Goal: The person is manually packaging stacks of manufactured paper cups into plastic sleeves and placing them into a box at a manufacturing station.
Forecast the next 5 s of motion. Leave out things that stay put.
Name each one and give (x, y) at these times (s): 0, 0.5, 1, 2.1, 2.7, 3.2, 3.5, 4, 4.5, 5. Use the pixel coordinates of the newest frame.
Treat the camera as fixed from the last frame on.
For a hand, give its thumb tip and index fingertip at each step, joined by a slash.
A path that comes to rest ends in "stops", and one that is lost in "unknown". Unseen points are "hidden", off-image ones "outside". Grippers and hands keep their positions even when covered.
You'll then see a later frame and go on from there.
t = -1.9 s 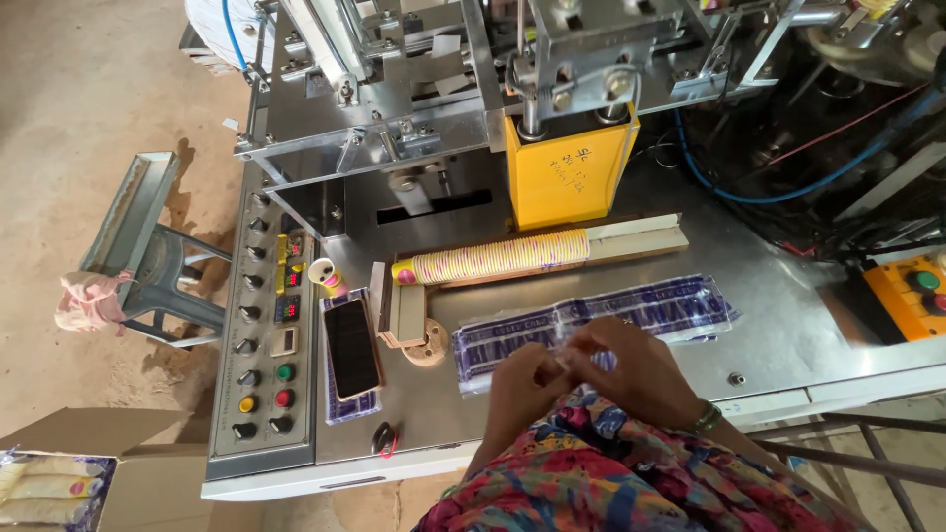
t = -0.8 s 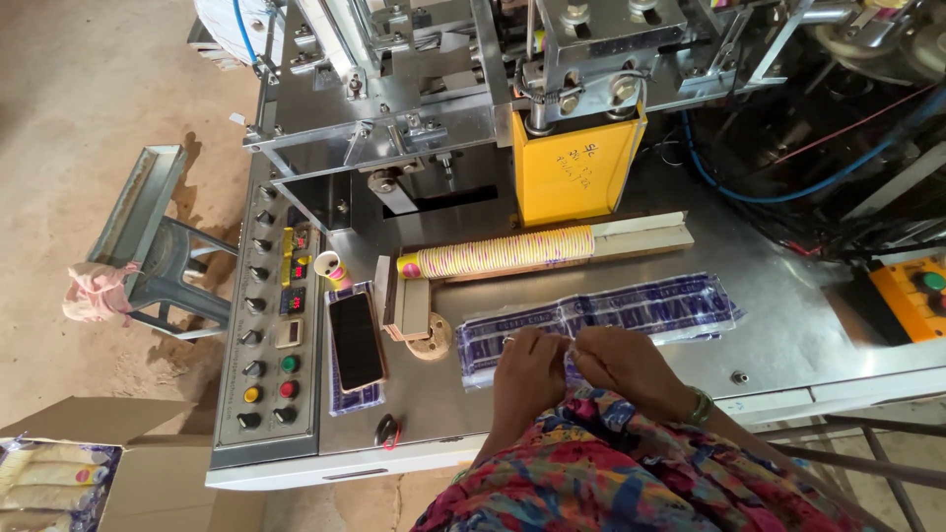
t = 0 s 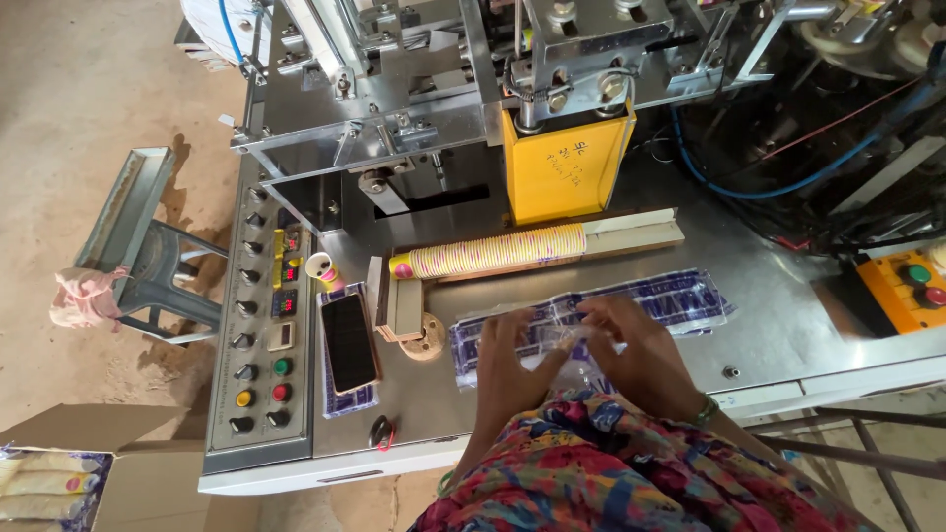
clear plastic sleeve with purple print: (573, 369) (570, 365) (554, 371) (540, 324) (580, 314) (568, 316) (570, 318) (572, 319) (582, 319) (575, 322)
left hand: (567, 347)/(539, 317) (558, 348)/(551, 313) (534, 334)/(534, 338) (388, 327)/(400, 322) (467, 328)/(466, 322) (472, 328)/(468, 323) (472, 344)/(456, 330) (470, 340)/(460, 325) (465, 360)/(450, 343) (460, 358)/(447, 325)
right hand: (584, 336)/(583, 309) (580, 346)/(582, 336) (573, 372)/(586, 373) (675, 315)/(666, 296) (701, 316)/(684, 290) (631, 285)/(641, 263) (628, 284)/(638, 263) (636, 287)/(649, 264) (696, 280)/(704, 267) (672, 298)/(686, 269)

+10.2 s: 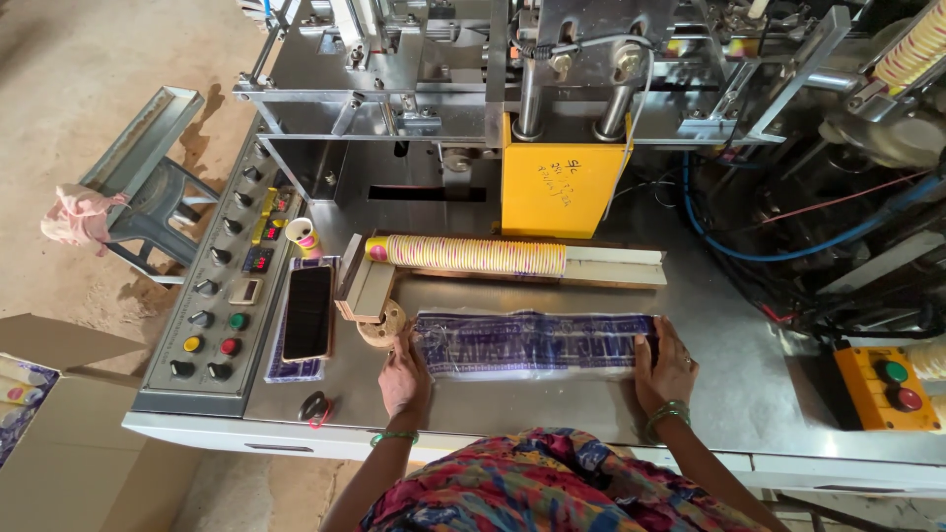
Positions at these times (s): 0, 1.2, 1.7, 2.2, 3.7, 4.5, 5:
short stack of yellow paper cups: (912, 52) outside hidden hidden (461, 289) stops
right hand: (642, 339)/(659, 320) (866, 40)/outside outside unknown

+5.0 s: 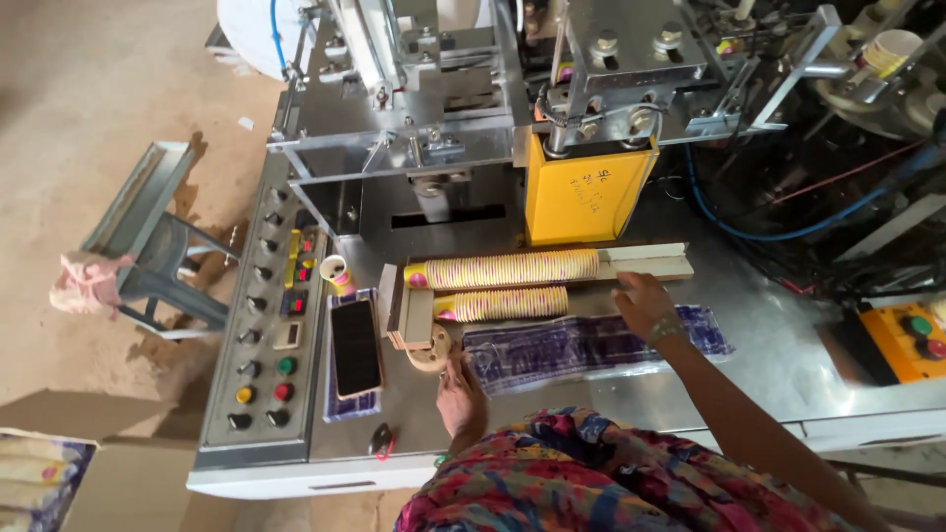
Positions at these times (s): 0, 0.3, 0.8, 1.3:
right hand: (615, 293)/(620, 277) (589, 284)/(596, 262) (573, 281)/(578, 255) (570, 278)/(570, 251)

